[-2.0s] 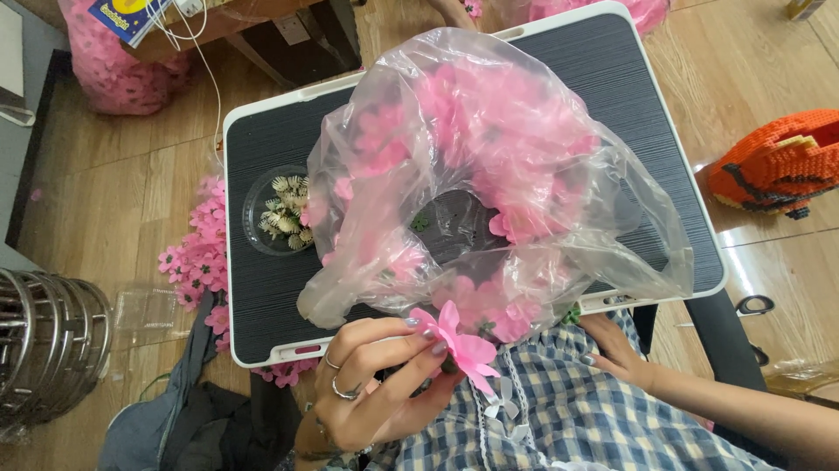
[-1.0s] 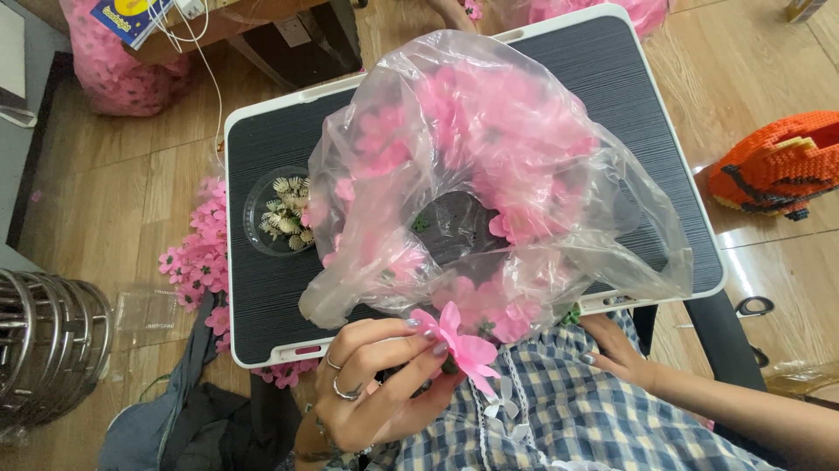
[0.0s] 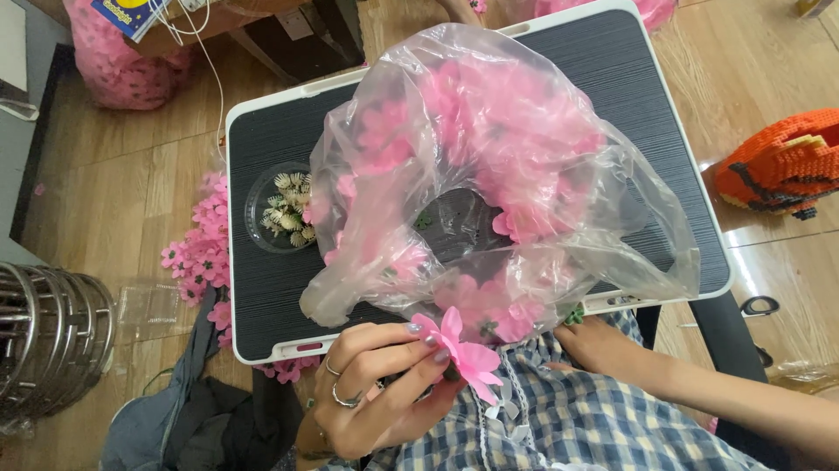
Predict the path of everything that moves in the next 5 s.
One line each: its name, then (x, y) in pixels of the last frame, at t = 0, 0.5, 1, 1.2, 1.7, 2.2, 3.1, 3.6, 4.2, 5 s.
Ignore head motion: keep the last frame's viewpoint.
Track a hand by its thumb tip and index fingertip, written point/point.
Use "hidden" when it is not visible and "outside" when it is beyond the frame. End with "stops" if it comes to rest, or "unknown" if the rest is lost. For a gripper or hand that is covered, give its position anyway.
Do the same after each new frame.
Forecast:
right hand: (566, 359)/(555, 323) (568, 353)/(552, 323) (572, 326)/(570, 329) (572, 324)/(570, 327) (590, 313)/(589, 316) (585, 320)/(584, 321) (584, 326)/(585, 327) (585, 327)/(587, 328) (573, 321)/(577, 323) (572, 362)/(565, 336)

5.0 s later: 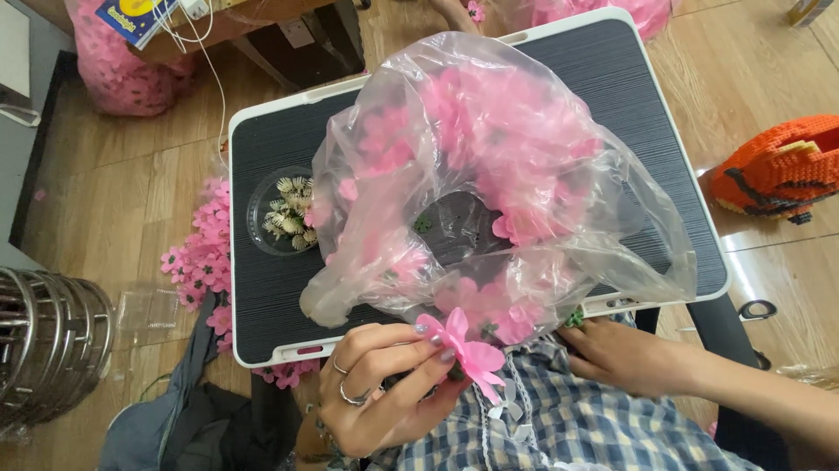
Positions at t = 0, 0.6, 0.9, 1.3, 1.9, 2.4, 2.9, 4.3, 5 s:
pink artificial flower with green center: (465, 352) (507, 384) (524, 384) (529, 388) (523, 402) (523, 398) (530, 394) (535, 383) (546, 291)
left hand: (468, 364)/(452, 358) (505, 399)/(495, 383) (514, 392)/(513, 383) (521, 410)/(513, 392) (512, 408)/(508, 394) (508, 406)/(504, 390) (510, 404)/(515, 393) (527, 391)/(530, 395) (518, 361)/(504, 322)
right hand: (570, 362)/(563, 336) (536, 399)/(527, 378) (545, 399)/(538, 372) (553, 400)/(541, 375) (552, 411)/(553, 407) (551, 411)/(543, 396) (545, 403)/(552, 384) (543, 396)/(554, 387) (563, 298)/(535, 260)

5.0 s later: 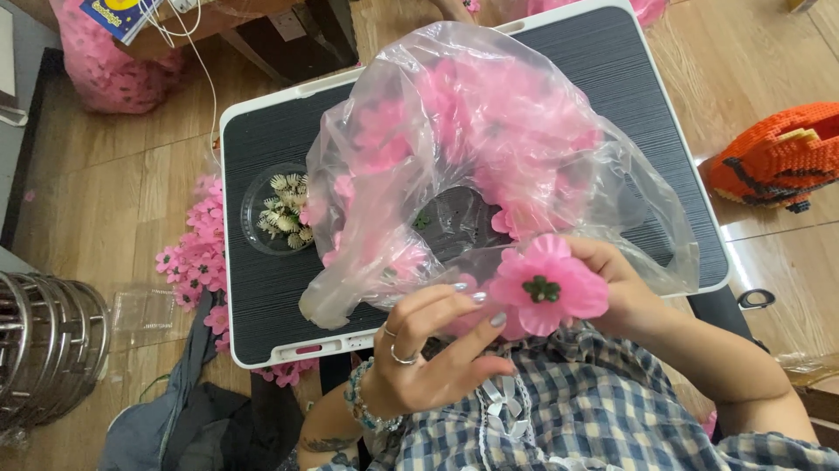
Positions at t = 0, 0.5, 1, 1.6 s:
pink artificial flower with green center: (543, 287) (537, 303) (420, 309) hidden
left hand: (516, 359)/(501, 319) (516, 367)/(497, 324) (385, 329)/(392, 309) (297, 314)/(150, 279)
right hand: (560, 293)/(532, 256) (548, 305)/(517, 280) (521, 322)/(472, 290) (511, 341)/(471, 324)

